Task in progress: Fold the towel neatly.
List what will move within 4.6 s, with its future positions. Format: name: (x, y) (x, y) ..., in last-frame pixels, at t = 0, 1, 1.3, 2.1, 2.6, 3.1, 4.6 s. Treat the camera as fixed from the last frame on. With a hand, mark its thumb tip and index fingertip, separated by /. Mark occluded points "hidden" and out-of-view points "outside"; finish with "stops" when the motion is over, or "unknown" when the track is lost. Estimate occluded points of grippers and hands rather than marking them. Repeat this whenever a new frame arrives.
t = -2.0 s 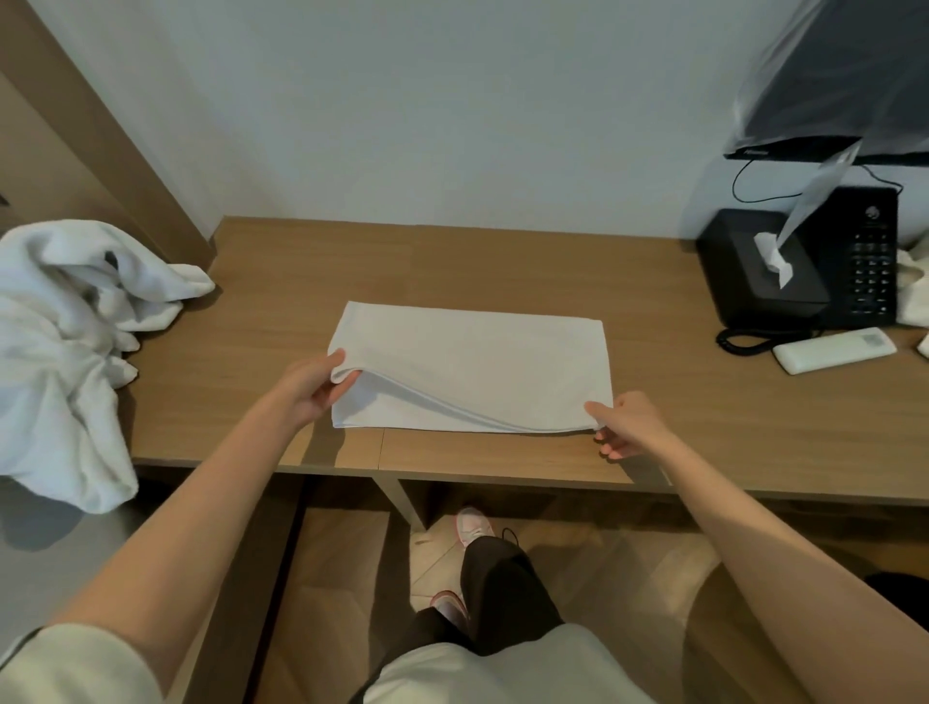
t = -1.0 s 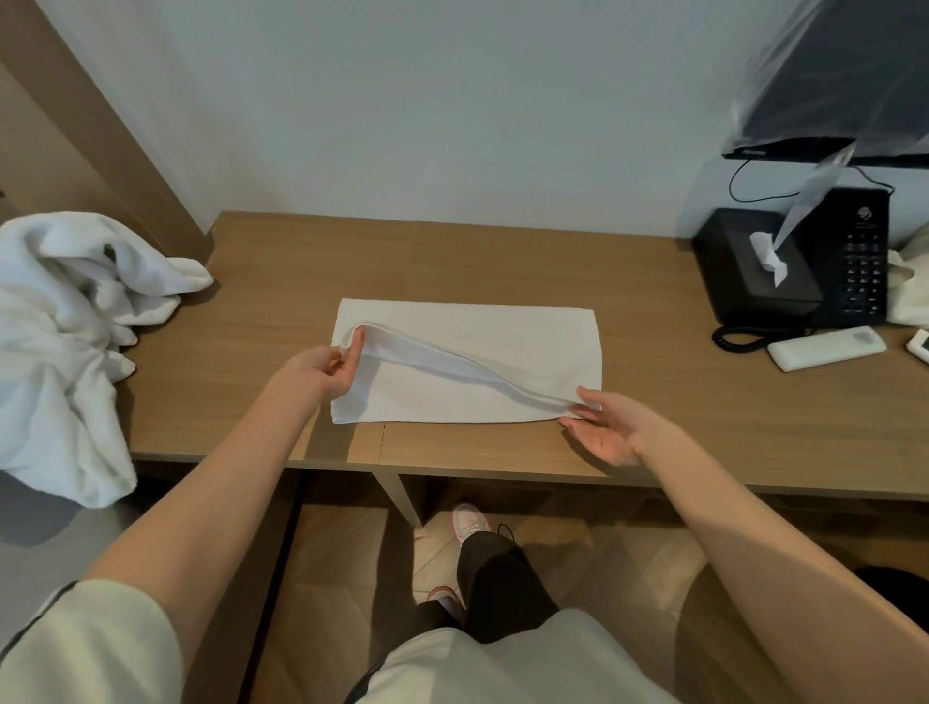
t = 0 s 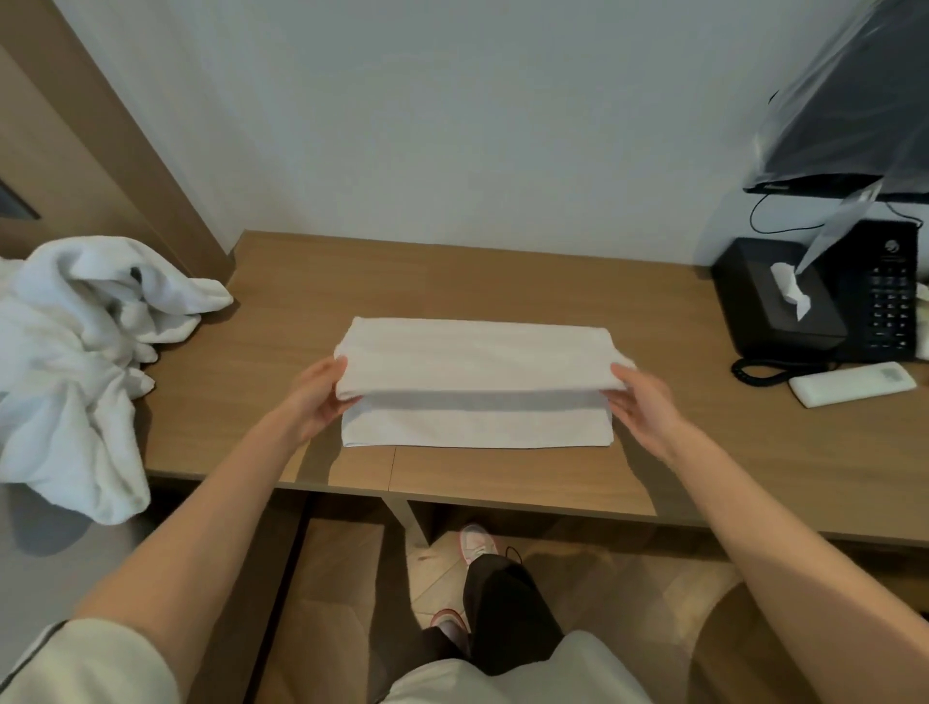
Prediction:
white hand towel: (479, 380) (481, 389) (484, 389) (479, 390) (479, 390) (479, 389) outside
left hand: (349, 361)/(358, 365) (357, 414)/(344, 409) (370, 397)/(359, 365) (410, 363)/(397, 334) (370, 368)/(350, 347) (360, 359)/(353, 360) outside
right hand: (608, 370)/(600, 369) (591, 427)/(588, 417) (594, 419)/(593, 389) (532, 361)/(536, 333) (583, 373)/(602, 346) (587, 368)/(601, 370) outside

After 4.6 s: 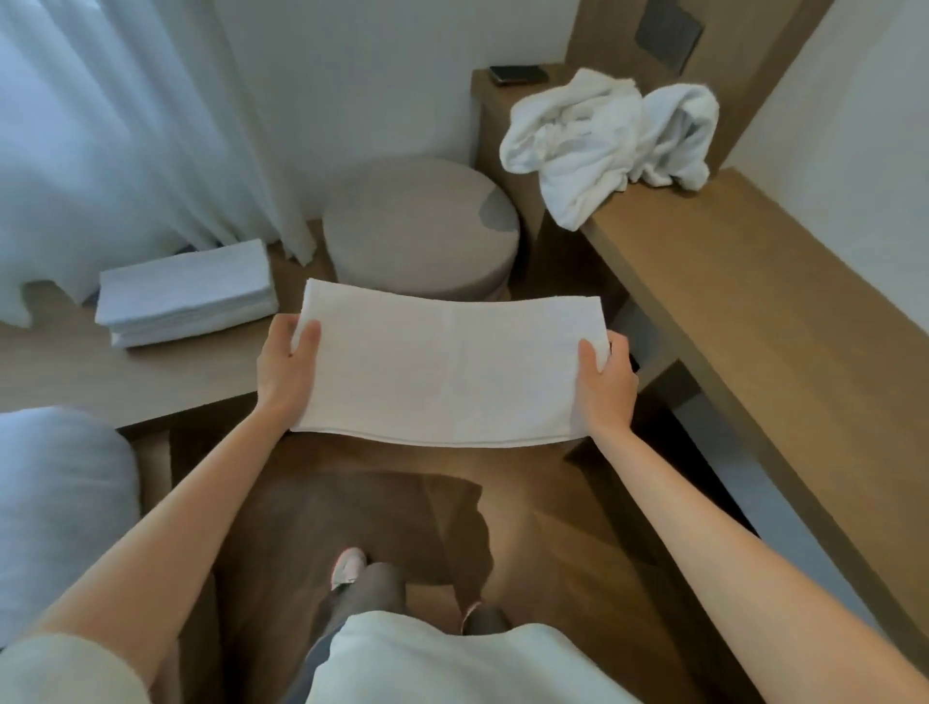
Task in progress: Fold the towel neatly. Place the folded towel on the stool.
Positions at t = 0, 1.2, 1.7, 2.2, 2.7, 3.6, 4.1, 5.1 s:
white hand towel: (449, 369) (136, 255) (168, 260) (188, 274) (173, 268) (173, 268) (173, 268) hidden
left hand: (312, 320)/(311, 326) (18, 252)/(24, 261) (76, 263)/(79, 270) (101, 279)/(104, 286) (123, 267)/(119, 257) (221, 183)/(241, 180) (386, 151)/(405, 146) (571, 110)/(579, 101)
right hand: (584, 336)/(596, 331) (219, 218)/(233, 223) (235, 231)/(247, 235) (255, 254)/(264, 258) (240, 264)/(252, 242) (281, 217)/(286, 206) (459, 203)/(464, 190) (610, 115)/(613, 107)

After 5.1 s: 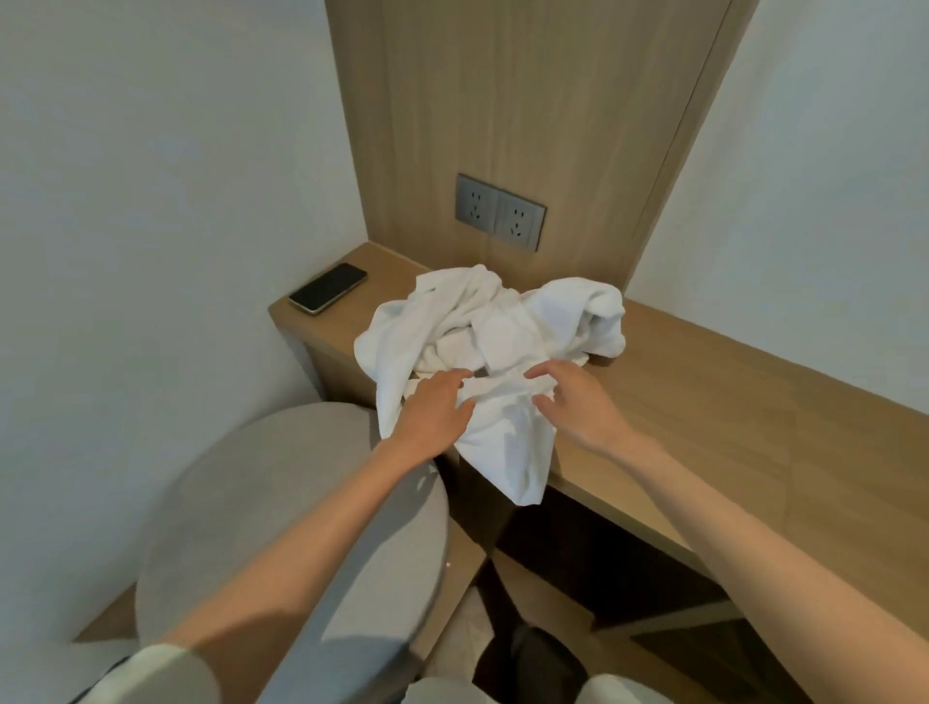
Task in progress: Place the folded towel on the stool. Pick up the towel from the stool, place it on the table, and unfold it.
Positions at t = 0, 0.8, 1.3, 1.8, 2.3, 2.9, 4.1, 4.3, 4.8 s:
white hand towel: (505, 421) (512, 311) (593, 229) (902, 205) outside (831, 524) outside outside outside
left hand: (472, 395)/(468, 367) (468, 289)/(460, 295) (532, 132)/(545, 133) (894, 79)/outside outside (820, 534)/(817, 498) outside outside outside
right hand: (536, 392)/(527, 372) (533, 188)/(524, 183) (707, 98)/(707, 95) outside outside outside/(919, 538) outside outside outside

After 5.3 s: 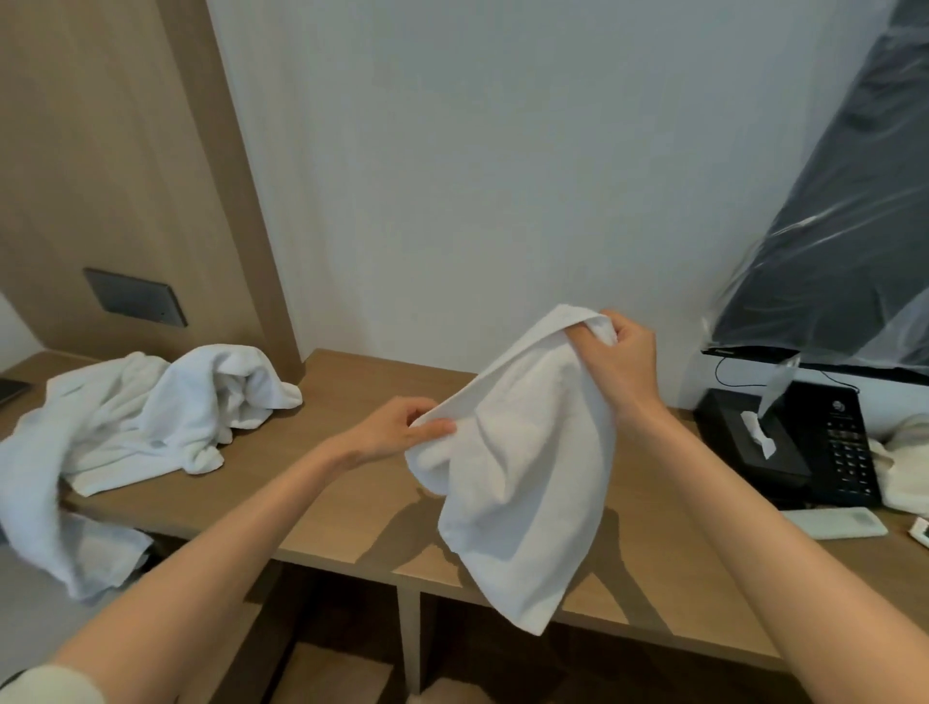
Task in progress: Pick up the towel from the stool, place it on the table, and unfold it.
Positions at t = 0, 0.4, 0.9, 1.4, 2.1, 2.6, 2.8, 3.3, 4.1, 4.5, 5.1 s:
white hand towel: (523, 457) (449, 456) (418, 304) (446, 420) (437, 459) (437, 459) (437, 459) (432, 468) (459, 466) (469, 472) (473, 486)
left hand: (452, 424)/(438, 438) (333, 342)/(332, 352) (327, 233)/(328, 232) (361, 455)/(362, 454) (371, 435)/(373, 412) (346, 414)/(345, 395) (378, 402)/(376, 379) (425, 405)/(431, 384) (535, 488)/(544, 452) (546, 481)/(546, 452) (573, 473)/(567, 448)
right hand: (567, 321)/(601, 346) (495, 434)/(511, 404) (559, 281)/(541, 268) (525, 466)/(524, 463) (418, 455)/(420, 437) (389, 416)/(394, 394) (398, 414)/(398, 393) (500, 439)/(503, 428) (674, 524)/(663, 531) (666, 508)/(653, 505) (606, 488)/(605, 464)

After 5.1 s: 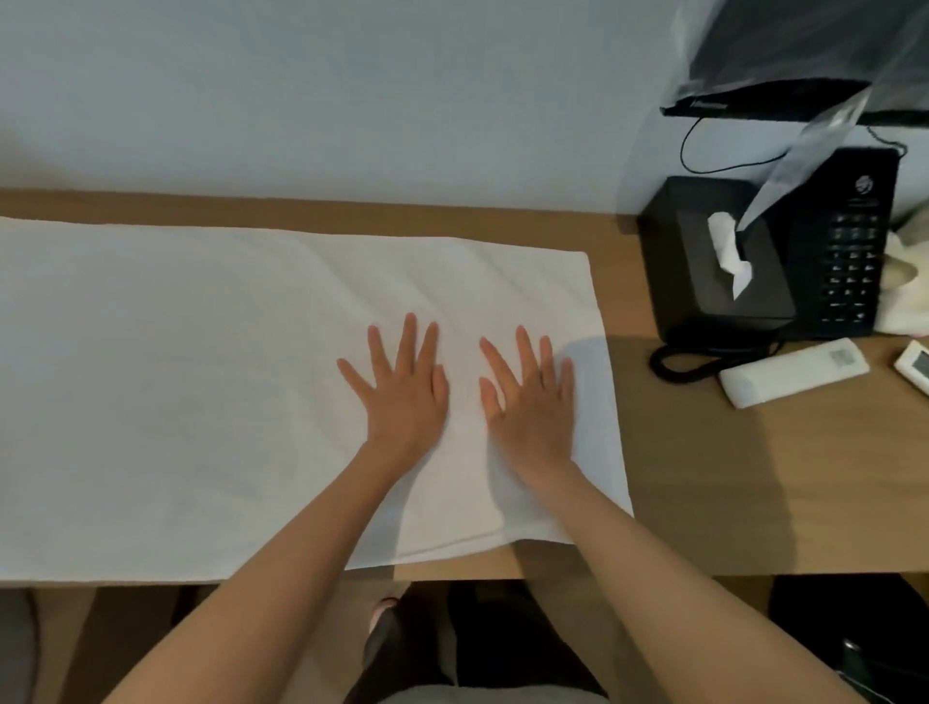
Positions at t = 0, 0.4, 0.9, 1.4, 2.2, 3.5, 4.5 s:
white hand towel: (276, 399) (276, 399) (276, 399) (299, 398) (207, 414) (196, 390) (126, 386)
left hand: (435, 364)/(428, 321) (452, 354)/(438, 312) (468, 368)/(461, 338) (590, 583)/(590, 478) (186, 618)/(232, 575) outside outside
right hand: (487, 378)/(488, 338) (536, 342)/(525, 308) (587, 302)/(579, 278) (567, 295)/(582, 290) (503, 277)/(478, 286) outside outside

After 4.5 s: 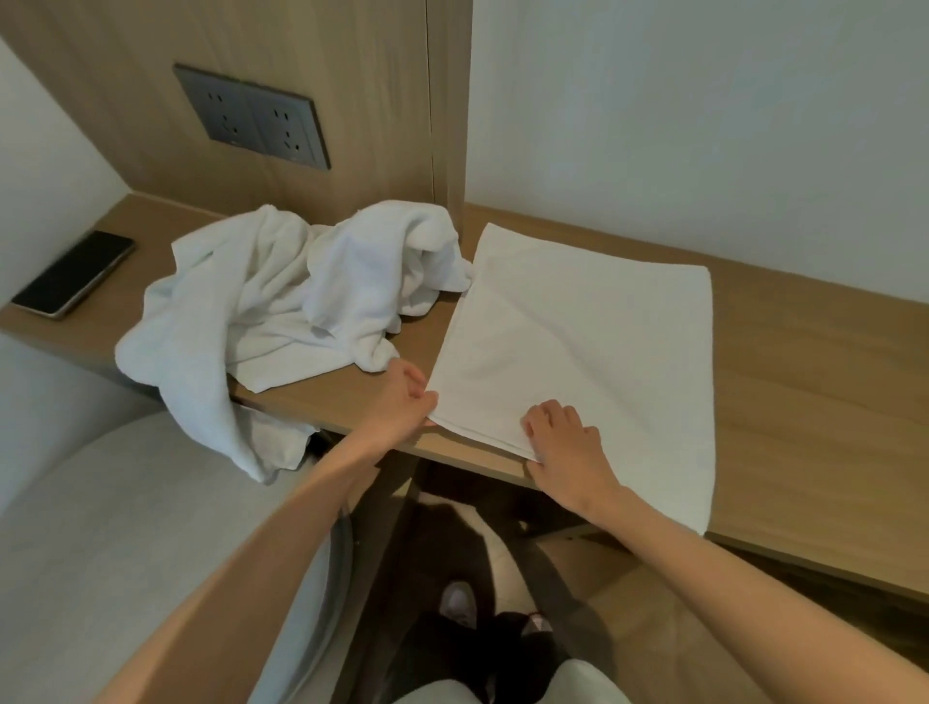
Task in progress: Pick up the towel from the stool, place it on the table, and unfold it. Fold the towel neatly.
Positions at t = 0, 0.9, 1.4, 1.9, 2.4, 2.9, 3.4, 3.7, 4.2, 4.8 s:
white hand towel: (581, 363) (591, 369) (669, 308) outside outside outside outside (814, 580) (716, 429) (700, 377)
left hand: (433, 392)/(424, 377) (451, 442)/(457, 434) (487, 239)/(484, 244) outside (702, 203)/(659, 221) (756, 433)/(753, 430) (637, 595)/(631, 586) (629, 404)/(619, 403) (604, 279)/(597, 276) (649, 265)/(639, 231)
right hand: (527, 453)/(524, 423) (735, 497)/(733, 475) (910, 327)/(900, 293) outside outside outside outside outside (891, 331)/(876, 313) (765, 298)/(768, 272)

